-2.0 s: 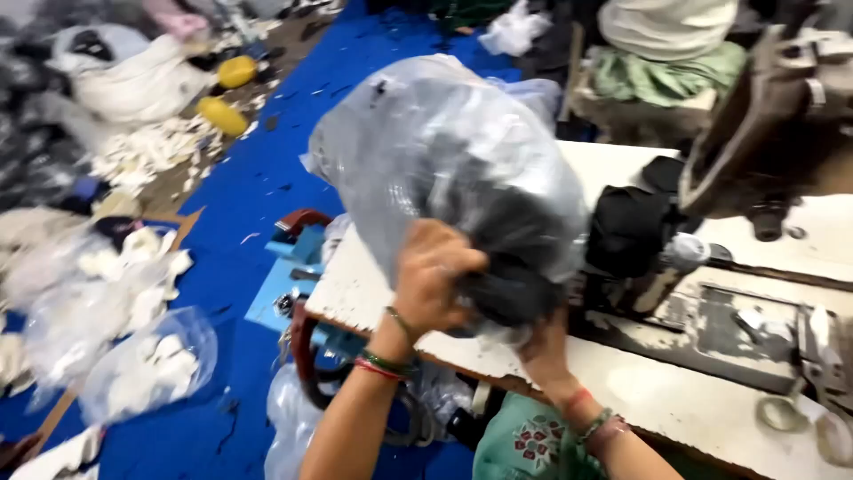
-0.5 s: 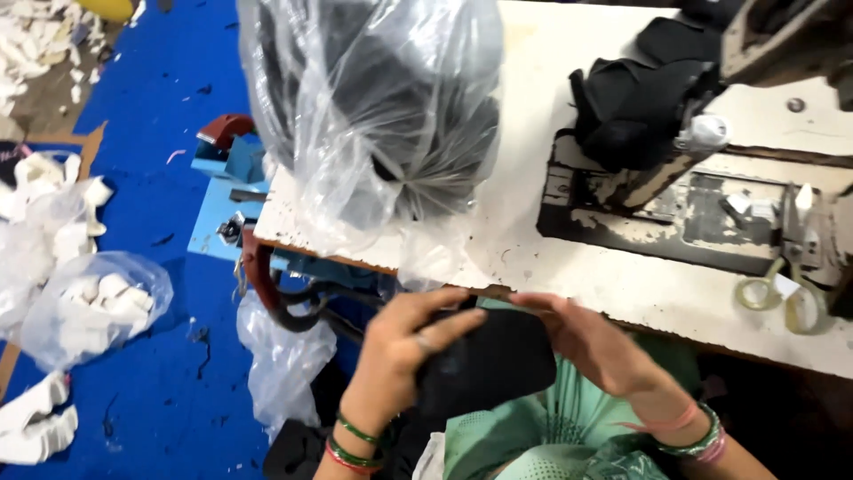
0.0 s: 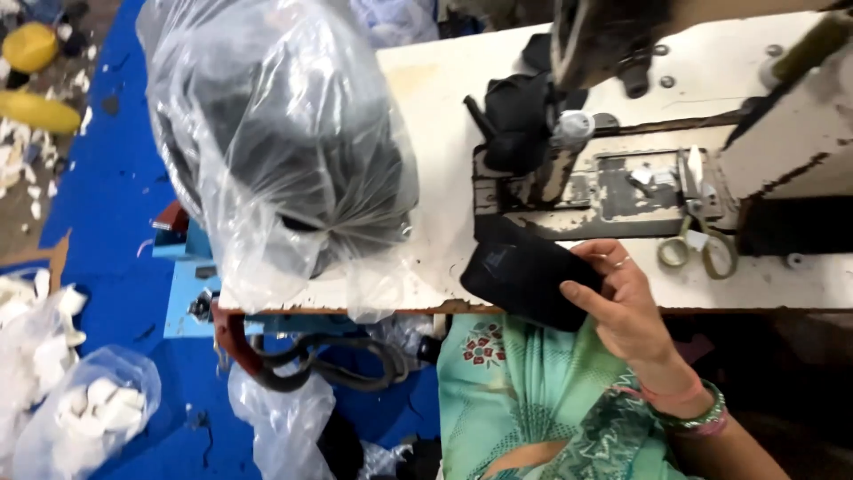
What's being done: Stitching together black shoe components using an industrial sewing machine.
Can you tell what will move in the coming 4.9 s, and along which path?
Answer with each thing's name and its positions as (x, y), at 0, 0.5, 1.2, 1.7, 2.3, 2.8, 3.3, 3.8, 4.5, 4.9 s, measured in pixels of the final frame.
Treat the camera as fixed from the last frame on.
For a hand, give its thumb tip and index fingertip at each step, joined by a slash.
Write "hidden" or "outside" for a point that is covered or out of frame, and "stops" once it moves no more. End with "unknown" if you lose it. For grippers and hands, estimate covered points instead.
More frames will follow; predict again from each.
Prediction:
black shoe tongue with logo: (530, 276) (537, 282) (539, 322) (552, 291) (507, 191) (503, 191) (498, 174) (497, 170) (490, 144) (489, 156)
right hand: (568, 287)/(576, 252) (580, 299)/(591, 266) (610, 339)/(602, 334) (600, 330)/(615, 325) (540, 210)/(549, 214) (540, 206)/(560, 191) outside outside (577, 273)/(578, 261) (546, 256)/(545, 241)

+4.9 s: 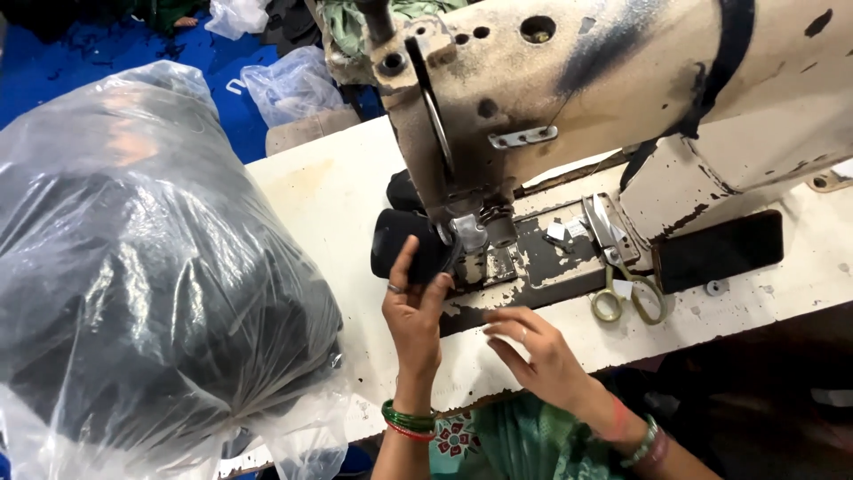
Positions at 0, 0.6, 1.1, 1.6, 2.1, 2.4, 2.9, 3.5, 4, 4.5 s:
black shoe tongue with logo: (411, 247) (409, 265) (402, 260) (423, 262) (434, 269) (427, 251) (400, 219) (398, 252) stops
left hand: (446, 281)/(414, 243) (443, 280)/(436, 257) (391, 275)/(347, 261) (426, 289)/(424, 279) (449, 297)/(417, 285) (441, 278)/(408, 269) (423, 242)/(385, 224) (325, 424)/(318, 415) (260, 413)/(238, 409) (279, 420)/(287, 442)
right hand: (493, 343)/(488, 328) (462, 284)/(459, 286) (455, 254)/(457, 268) (459, 275)/(457, 264) (480, 264)/(488, 242) (512, 258)/(510, 244) (802, 166)/(803, 160) (493, 312)/(491, 296) (285, 459)/(246, 455) (233, 383)/(207, 388)

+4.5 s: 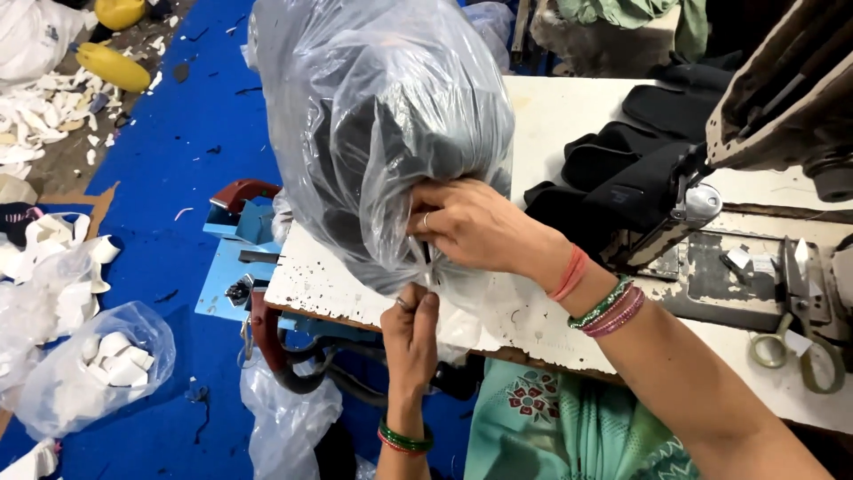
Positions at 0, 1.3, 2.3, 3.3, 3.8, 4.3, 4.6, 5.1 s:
left hand: (429, 295)/(426, 317) (409, 278)/(407, 274) (428, 282)/(417, 276) (426, 286)/(421, 273) (428, 285)/(415, 281) (429, 288)/(417, 272) (422, 277)/(408, 271) (421, 287)/(410, 269)
right hand: (431, 238)/(409, 233) (449, 261)/(421, 255) (447, 266)/(423, 264) (445, 267)/(420, 262) (443, 271)/(422, 268) (440, 271)/(418, 259) stops

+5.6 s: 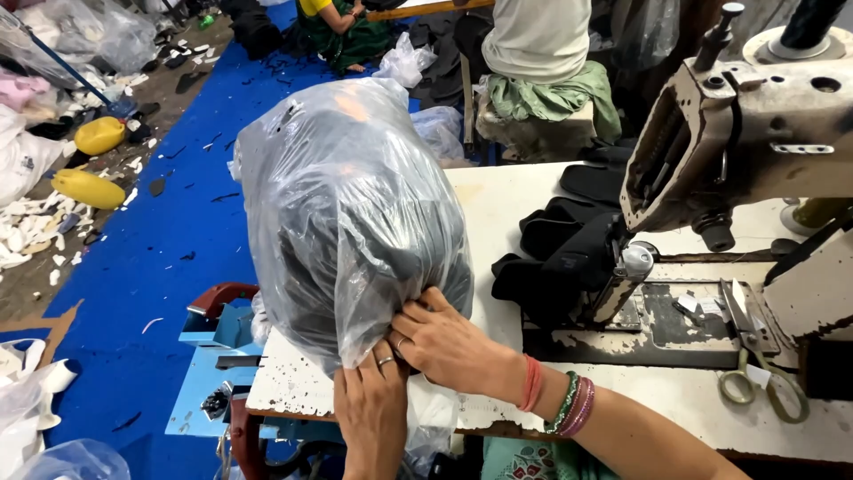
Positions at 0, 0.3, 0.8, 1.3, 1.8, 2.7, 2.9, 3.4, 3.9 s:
left hand: (391, 368)/(381, 344) (401, 395)/(389, 384) (392, 370)/(380, 340) (405, 370)/(384, 345) (386, 357)/(385, 351) (397, 353)/(386, 345) (403, 350)/(392, 340) (404, 355)/(394, 346) (400, 349)/(387, 339)
right hand: (414, 357)/(412, 349) (417, 349)/(397, 341) (411, 349)/(396, 337) (417, 346)/(401, 340) (411, 347)/(391, 339) (409, 336)/(404, 327) (410, 336)/(403, 327) (406, 336)/(406, 325) (410, 342)/(394, 327)

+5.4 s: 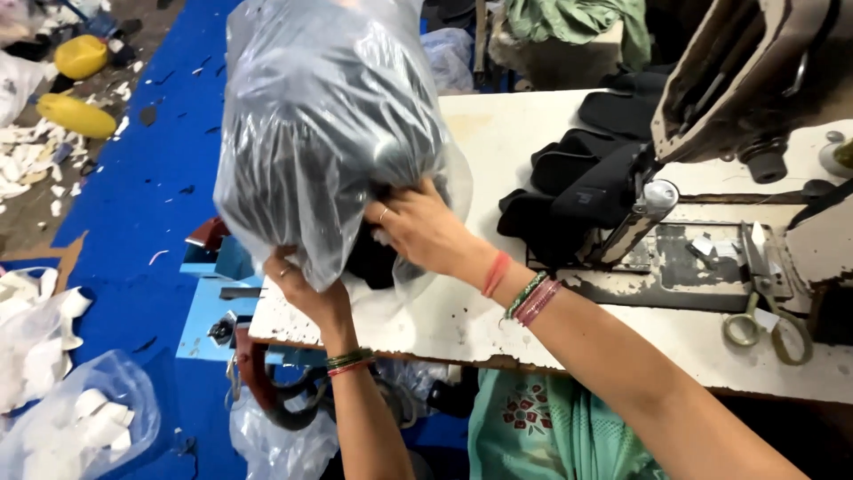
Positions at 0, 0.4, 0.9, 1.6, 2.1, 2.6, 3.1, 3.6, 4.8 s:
large clear plastic bag of black pieces: (336, 140) (316, 171) (320, 164) (337, 151) (321, 142) (336, 150) stops
black shoe tongue with logo: hidden hidden hidden hidden hidden hidden (392, 301) (466, 311) (534, 331)
left hand: (323, 245)/(292, 246) (382, 305)/(352, 307) (399, 295)/(342, 296) (425, 271)/(367, 263) (396, 263)/(337, 252) (387, 297)/(344, 292) (379, 317)/(341, 315) (469, 342)/(434, 302) (442, 343)/(448, 327)
right hand: (379, 237)/(369, 216) (418, 271)/(404, 261) (428, 310)/(401, 299) (437, 275)/(404, 251) (423, 257)/(386, 233) (440, 310)/(405, 289) (452, 338)/(433, 309) (468, 366)/(473, 297) (550, 343)/(555, 302)

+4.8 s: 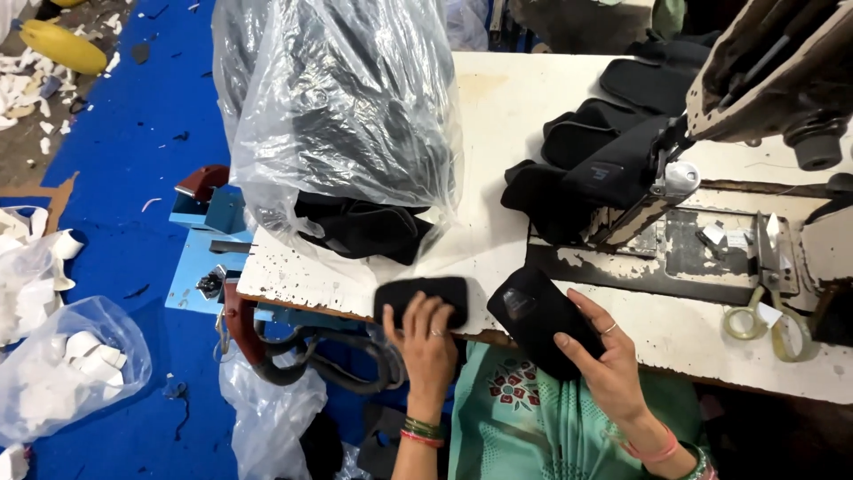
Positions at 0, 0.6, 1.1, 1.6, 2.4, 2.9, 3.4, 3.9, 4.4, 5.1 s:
black shoe tongue with logo: (544, 323) (537, 333) (536, 339) (534, 345) (542, 354) (547, 355) (551, 345) (548, 347) (548, 348) (570, 331)
black rounded fabric piece: (373, 237) (373, 237) (373, 237) (373, 237) (373, 237) (373, 237) (365, 279) (382, 276) (379, 246) (379, 246)
left hand: (445, 326)/(453, 310) (407, 306)/(403, 290) (379, 300)/(368, 295) (429, 312)/(424, 303) (526, 320)/(518, 312) (534, 320)/(521, 309) (351, 321)/(357, 277) (416, 289)/(401, 269) (388, 313)/(362, 296) (561, 321)/(537, 293)
right hand: (559, 337)/(569, 294) (552, 347)/(558, 312) (550, 353)/(553, 319) (552, 358)/(551, 323) (584, 373)/(584, 365) (597, 373)/(594, 366) (600, 370)/(596, 363) (594, 370)/(593, 365) (594, 370)/(591, 364) (619, 367)/(627, 357)

